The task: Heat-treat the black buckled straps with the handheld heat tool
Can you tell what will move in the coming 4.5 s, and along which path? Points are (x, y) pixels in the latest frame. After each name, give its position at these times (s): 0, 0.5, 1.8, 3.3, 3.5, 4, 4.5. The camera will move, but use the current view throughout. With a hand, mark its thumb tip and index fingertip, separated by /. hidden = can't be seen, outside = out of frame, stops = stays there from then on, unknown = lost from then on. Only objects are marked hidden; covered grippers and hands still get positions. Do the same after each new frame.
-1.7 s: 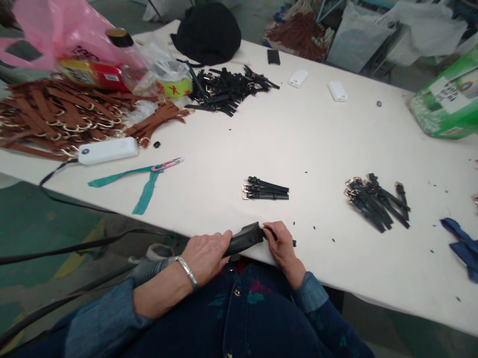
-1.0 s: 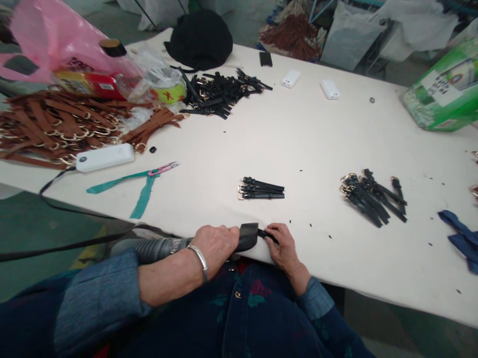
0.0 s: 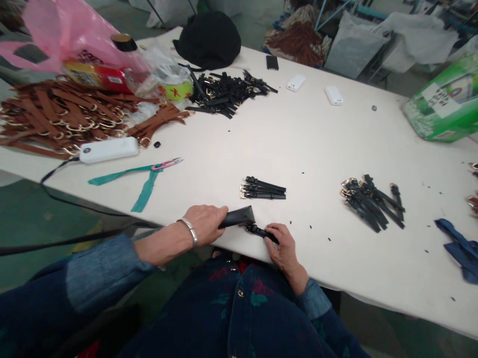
black handheld heat tool: (228, 219) (226, 224) (223, 233) (226, 223) stops
left hand: (225, 229)/(222, 220) (221, 235)/(216, 227) (221, 241)/(217, 232) (223, 233)/(221, 225) stops
right hand: (269, 239)/(266, 230) (257, 237)/(259, 230) (257, 233)/(256, 225) (269, 241)/(270, 232) (264, 239)/(265, 230) (262, 236)/(262, 228) (266, 234)/(266, 227)

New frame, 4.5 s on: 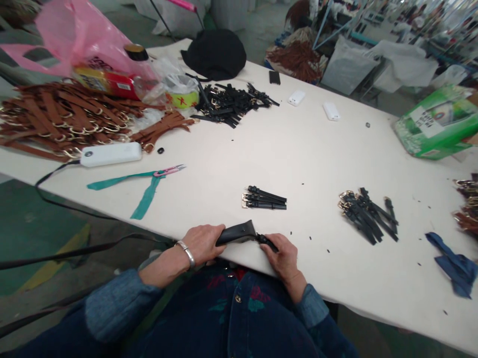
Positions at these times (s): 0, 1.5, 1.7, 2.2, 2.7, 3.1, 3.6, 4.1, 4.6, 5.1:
black handheld heat tool: (228, 235) (220, 232) (220, 232) (213, 233) (210, 235) (209, 241) (216, 233) (218, 234) (218, 235) (225, 230)
black buckled strap: (272, 245) (362, 234) stops
black buckled strap: (264, 205) (264, 231) (263, 231) (263, 230) (261, 234) (261, 236) (262, 238) (265, 239) stops
left hand: (225, 246)/(222, 238) (217, 245)/(213, 236) (217, 244)/(213, 237) (210, 246)/(207, 238) (209, 249)/(204, 241) (207, 253)/(201, 245) (214, 243)/(211, 235) (216, 244)/(211, 237) (215, 245)/(212, 237) (220, 239)/(221, 230)
right hand: (267, 245)/(267, 237) (271, 239)/(269, 229) (261, 236)/(259, 227) (251, 232)/(250, 223) (247, 229)/(249, 227) (242, 225)/(250, 228) (254, 234)/(253, 229) (255, 237)/(252, 236) (252, 226)/(252, 230) (254, 223)/(253, 226)

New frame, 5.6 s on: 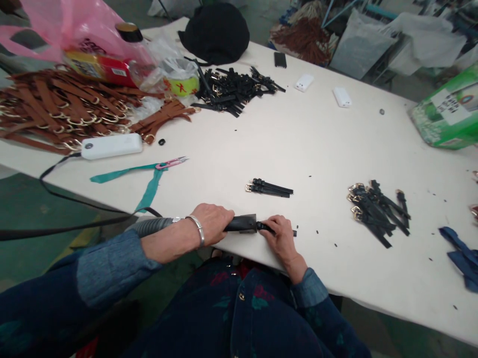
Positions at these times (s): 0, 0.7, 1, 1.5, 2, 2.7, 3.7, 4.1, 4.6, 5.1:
black handheld heat tool: (232, 224) (230, 230) (236, 229) (235, 230) (230, 232) (249, 234) (257, 231) (248, 231) (241, 225) (245, 219)
left hand: (229, 232)/(228, 224) (227, 238)/(226, 230) (231, 237)/(229, 229) (231, 239)/(230, 231) (226, 240)/(225, 231) (241, 243)/(241, 233) (251, 239)/(251, 232) (246, 238)/(243, 232) (238, 235)/(235, 227) (243, 230)/(237, 222)
right hand: (262, 232)/(262, 225) (265, 233)/(264, 225) (265, 233)/(265, 226) (266, 233)/(265, 226) (273, 236)/(269, 226) (274, 236)/(272, 227) stops

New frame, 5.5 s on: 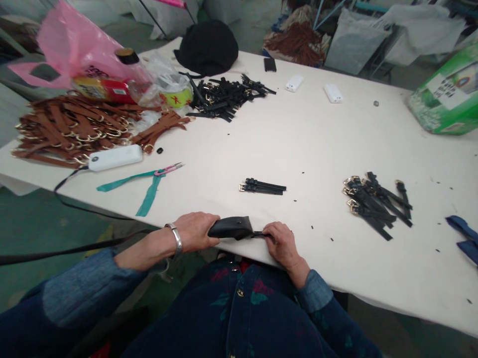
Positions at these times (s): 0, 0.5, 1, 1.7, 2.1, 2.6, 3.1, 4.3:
black handheld heat tool: (225, 228) (235, 230) (239, 232) (237, 231) (236, 234) (232, 236) (220, 227) (231, 219)
left hand: (217, 239)/(215, 231) (229, 241)/(225, 232) (236, 242)/(231, 233) (232, 244)/(229, 236) (230, 247)/(227, 239) (226, 247)/(223, 240) (217, 241)/(212, 233) (228, 232)/(225, 224)

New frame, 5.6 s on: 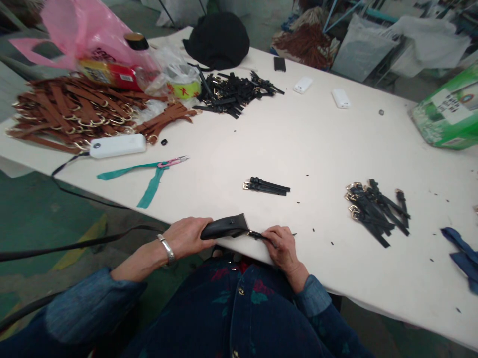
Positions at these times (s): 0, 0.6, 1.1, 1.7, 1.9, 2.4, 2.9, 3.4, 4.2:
black handheld heat tool: (220, 228) (227, 244) (239, 241) (233, 232) (220, 225) (210, 222) (205, 223) (222, 220) (224, 216)
black buckled strap: (271, 236) (274, 240) (275, 241) (275, 238) (287, 227) hidden hidden hidden hidden
black buckled strap: (265, 189) (265, 189) (265, 189) (265, 189) (265, 189) (265, 190) (263, 207) (268, 223) (269, 225)
left hand: (217, 240)/(213, 233) (224, 254)/(217, 246) (237, 251)/(229, 243) (229, 245)/(224, 237) (217, 239)/(212, 231) (207, 234)/(202, 226) (203, 235)/(197, 228) (220, 231)/(215, 224) (223, 226)/(218, 219)
right hand: (266, 240)/(262, 236) (268, 246)/(262, 245) (270, 245)/(268, 248) (267, 241)/(266, 238) (291, 230)/(290, 226) (297, 194)/(296, 187) (253, 207)/(253, 202) (256, 225)/(253, 218) (261, 226)/(259, 219)

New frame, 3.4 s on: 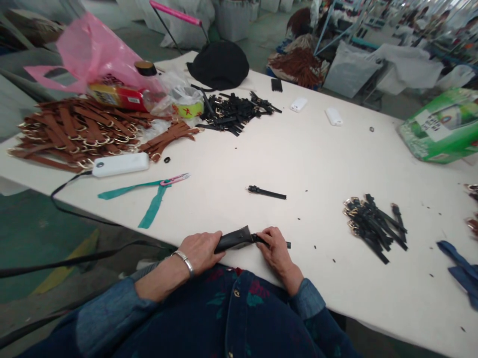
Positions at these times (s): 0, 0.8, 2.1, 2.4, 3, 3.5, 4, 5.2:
black handheld heat tool: (226, 241) (227, 236) (225, 237) (220, 237) (229, 237) (224, 238) (224, 232) (237, 243)
left hand: (224, 253)/(219, 245) (228, 247)/(222, 239) (224, 250)/(219, 242) (217, 250)/(212, 242) (227, 249)/(222, 239) (222, 250)/(217, 241) (223, 244)/(217, 235) (232, 252)/(230, 243)
right hand: (260, 244)/(256, 237) (264, 245)/(262, 238) (257, 240)/(256, 243) (258, 232)/(257, 235) (257, 231)/(256, 234) (264, 246)/(264, 237) (264, 246)/(263, 239) (269, 248)/(268, 238)

